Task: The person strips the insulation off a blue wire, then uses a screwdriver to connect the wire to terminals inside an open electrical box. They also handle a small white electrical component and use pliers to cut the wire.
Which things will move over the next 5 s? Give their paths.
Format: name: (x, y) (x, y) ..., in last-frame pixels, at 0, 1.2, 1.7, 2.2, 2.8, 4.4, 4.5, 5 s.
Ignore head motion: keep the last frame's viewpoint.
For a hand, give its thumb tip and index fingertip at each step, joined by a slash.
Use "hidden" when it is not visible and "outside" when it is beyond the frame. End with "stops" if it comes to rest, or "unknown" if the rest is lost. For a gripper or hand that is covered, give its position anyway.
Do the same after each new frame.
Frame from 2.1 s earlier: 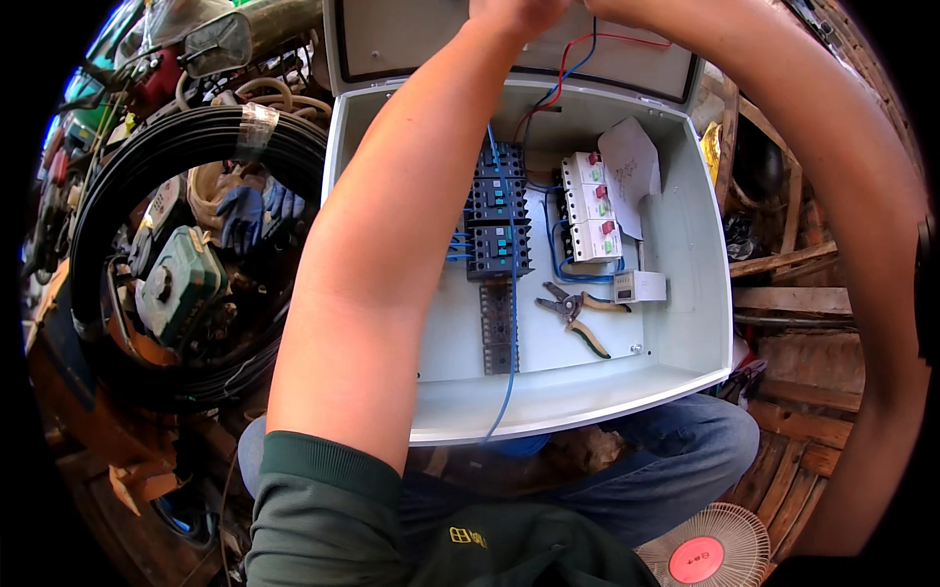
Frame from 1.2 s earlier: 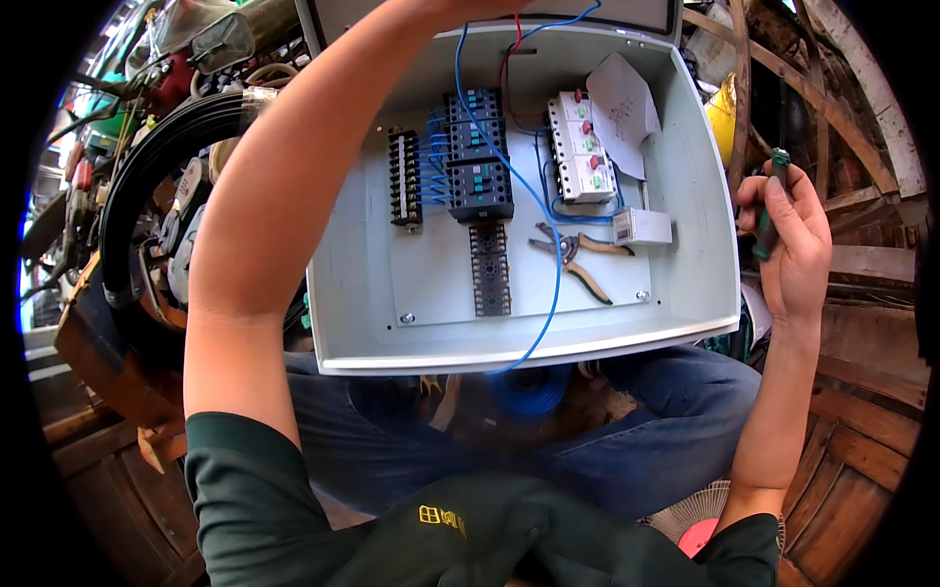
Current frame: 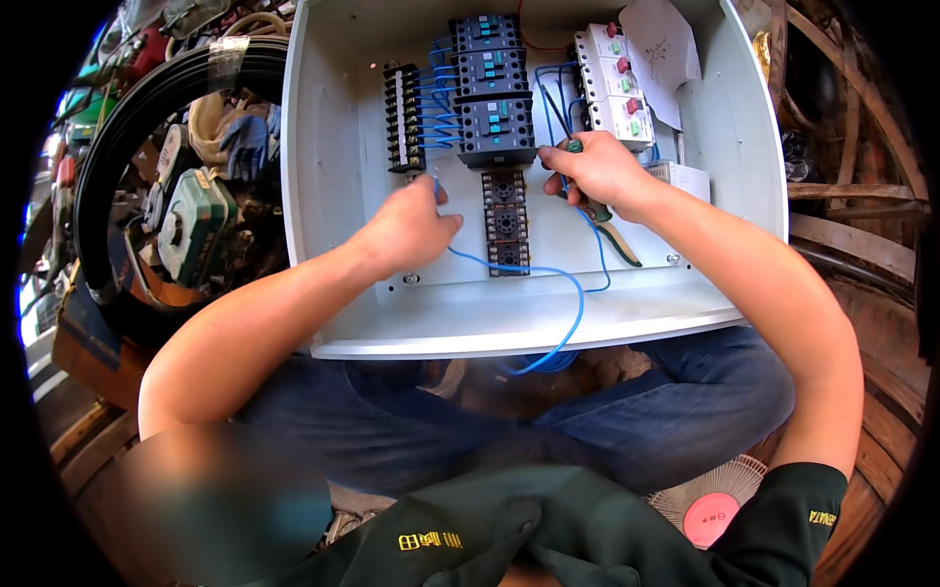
green-handled screwdriver: (562, 125) (586, 186) (558, 204) (596, 232) (638, 264) stops
long blue wire: (577, 289) (590, 225) (591, 224) (607, 221) (571, 225) (525, 218) (525, 214) (515, 187)
left hand: (459, 226)/(434, 199) (521, 97)/(524, 79) (529, 81)/(538, 69) (599, 194)/(597, 176) (433, 273)/(419, 258) (506, 245)/(500, 250) (485, 235)/(484, 235) (430, 212)/(437, 211)
right hand: (540, 155)/(550, 167) (583, 213)/(593, 226) (550, 232)/(564, 249) (588, 224)/(610, 227) (654, 253)/(660, 242) (555, 197)/(549, 189) (557, 190)/(549, 181) (558, 180)/(551, 170)

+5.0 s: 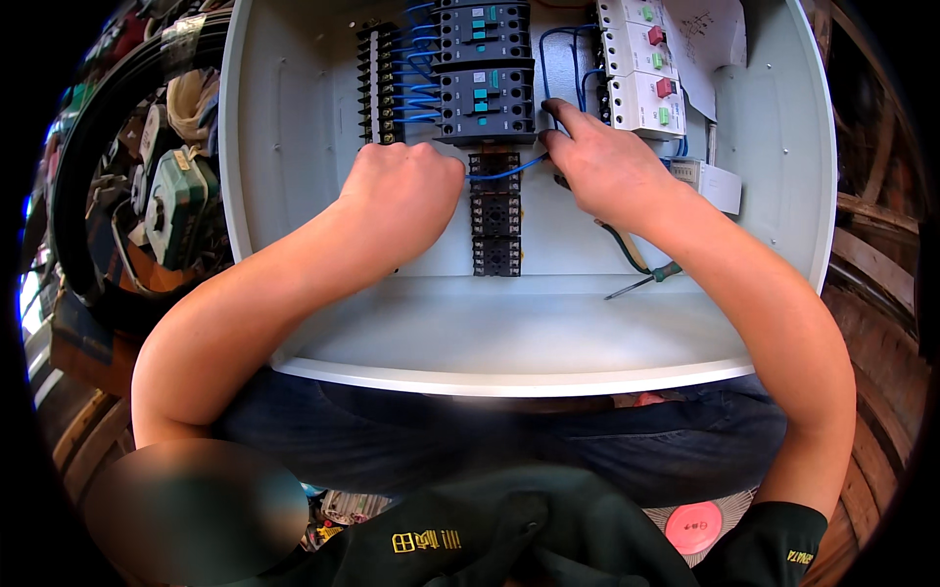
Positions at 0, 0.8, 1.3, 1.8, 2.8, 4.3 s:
long blue wire: (514, 170) (512, 166) (528, 162) (533, 159) (549, 135) (555, 114)
left hand: (412, 199)/(422, 196) (472, 179)/(438, 195) (452, 187)/(489, 158) (465, 184)/(479, 168) (551, 183)/(540, 171) (561, 159)/(545, 125)
right hand: (566, 163)/(558, 150) (548, 168)/(553, 155) (556, 165)/(555, 153) (576, 142)/(570, 135) (578, 30)/(577, 28) (572, 20)/(566, 24)

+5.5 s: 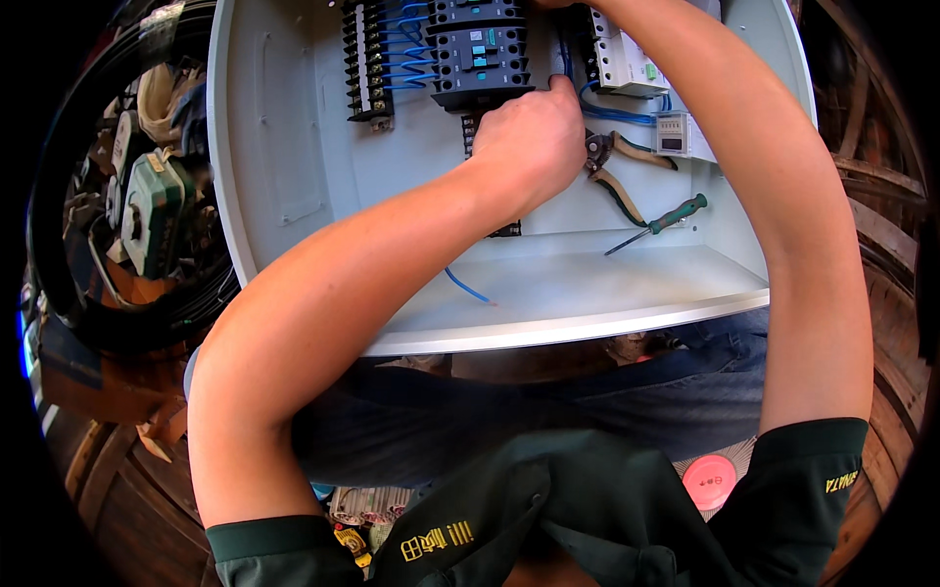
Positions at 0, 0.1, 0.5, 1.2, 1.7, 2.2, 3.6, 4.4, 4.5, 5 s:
long blue wire: (566, 76) (565, 77) (564, 76) (564, 81) (567, 93) (564, 94) (559, 108) (505, 125) stops
left hand: (553, 134)/(546, 117) (552, 134)/(545, 116) (551, 139)/(543, 113) (541, 144)/(539, 122) (544, 151)/(542, 126) (536, 148)/(546, 106) (537, 139)/(523, 141) outside outside outside
right hand: outside outside (552, 3)/outside outside (566, 5)/(575, 8) outside (573, 126)/(580, 129) (559, 132)/(558, 124) stops

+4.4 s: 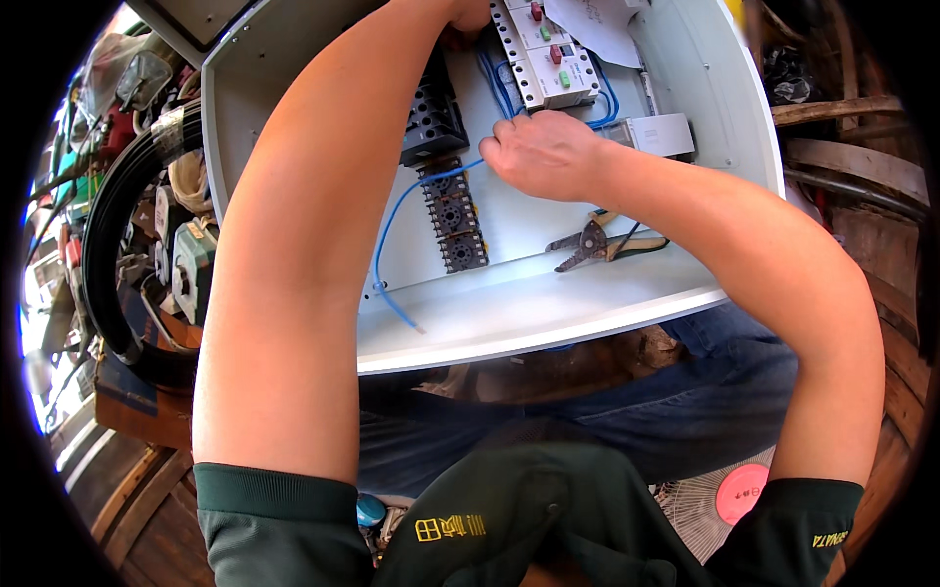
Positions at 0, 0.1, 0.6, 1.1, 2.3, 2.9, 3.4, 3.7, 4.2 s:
long blue wire: (476, 163) (478, 162) (477, 168) (478, 169) (450, 182) (473, 170) (475, 168) (495, 166) (490, 167)
left hand: (463, 26)/(461, 28) (465, 33)/(464, 38) (460, 17)/(458, 16) (459, 18)/(457, 18) (438, 23)/(437, 25) (467, 28)/(466, 30) (468, 18)/(463, 16) (488, 130)/(475, 122) (436, 181)/(420, 182)
right hand: (519, 159)/(516, 152) (520, 159)/(516, 152) (521, 158)/(514, 154) (517, 160)/(513, 159) (507, 167)/(507, 168) (517, 160)/(517, 165) (520, 164)/(519, 167) (523, 161)/(529, 161) (533, 155)/(542, 148)

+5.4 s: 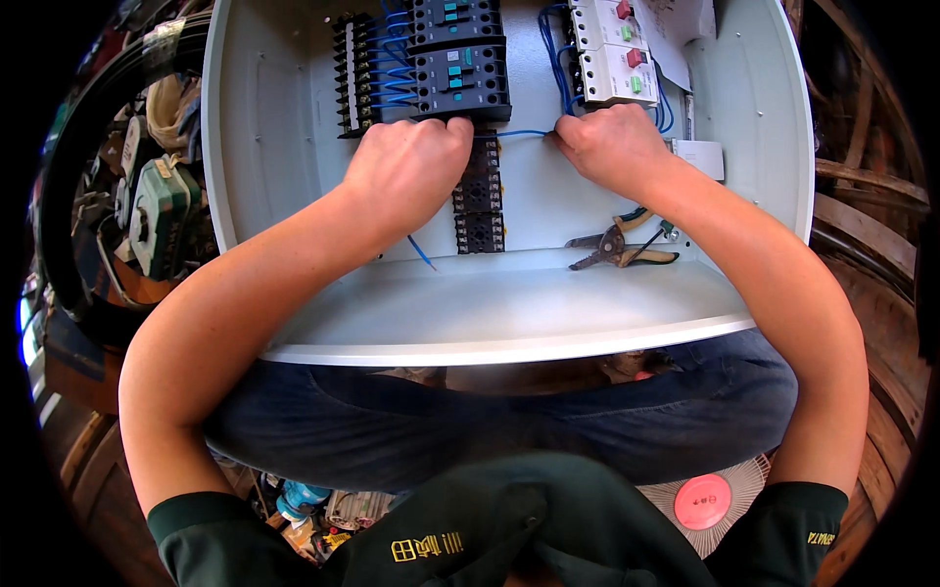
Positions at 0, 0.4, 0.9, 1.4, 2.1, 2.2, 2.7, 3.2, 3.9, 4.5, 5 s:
wire stripper pliers with tan and green handles: (620, 245) (620, 245) (620, 245) (622, 249) (583, 186) (584, 174) (574, 141) (580, 139) (639, 144) (697, 105) (686, 105)
long blue wire: (521, 132) (519, 145) (532, 143) (542, 142) (550, 64) (549, 58) (569, 76) (572, 81) (546, 100) (623, 61) (628, 79)
short blue wire offcut: hidden hidden hidden hidden hidden hidden (442, 247) (439, 246) (485, 227) stops
left hand: (445, 151)/(435, 148) (465, 158)/(445, 163) (476, 151)/(461, 149) (480, 151)/(461, 149) (506, 84)/(491, 92) (504, 78)/(491, 91) (526, 85)/(519, 106) (542, 95)/(526, 94) (545, 139)/(573, 99) (623, 65)/(627, 66) (625, 92)/(633, 95)
right hand: (576, 139)/(579, 140) (572, 148)/(582, 149) (582, 140)/(595, 137) (636, 230)/(629, 217) (583, 201)/(583, 234) (580, 190)/(574, 214) (546, 163)/(569, 182) (554, 182)/(593, 172) (627, 200)/(646, 167) (696, 159)/(719, 91) (689, 153)/(711, 87)

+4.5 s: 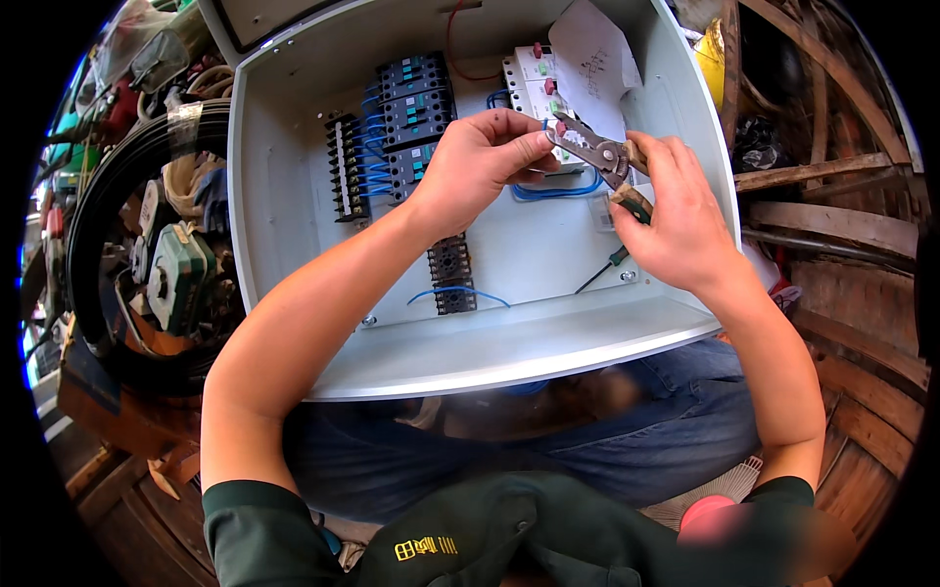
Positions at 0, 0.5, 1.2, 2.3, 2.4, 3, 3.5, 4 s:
wire stripper pliers with tan and green handles: (613, 158) (603, 161) (603, 163) (603, 176) (603, 175) (817, 225) (543, 285) (520, 276)
long blue wire: (549, 135) (556, 149) (550, 152) (551, 139) (550, 135) (527, 197) (535, 222) (530, 225)
left hand: (547, 140)/(556, 137) (554, 162)/(564, 161) (550, 160)/(558, 163) (568, 154)/(560, 158) (568, 147)/(552, 157) (525, 206)/(530, 200) (521, 229)/(530, 228) (524, 227)/(525, 231)
right hand: (624, 204)/(635, 139) (620, 201)/(626, 138) (623, 200)/(627, 138) (611, 209)/(618, 189) (606, 202)/(614, 182) (814, 260)/(817, 175) (574, 314)/(539, 269) (656, 275)/(645, 261)

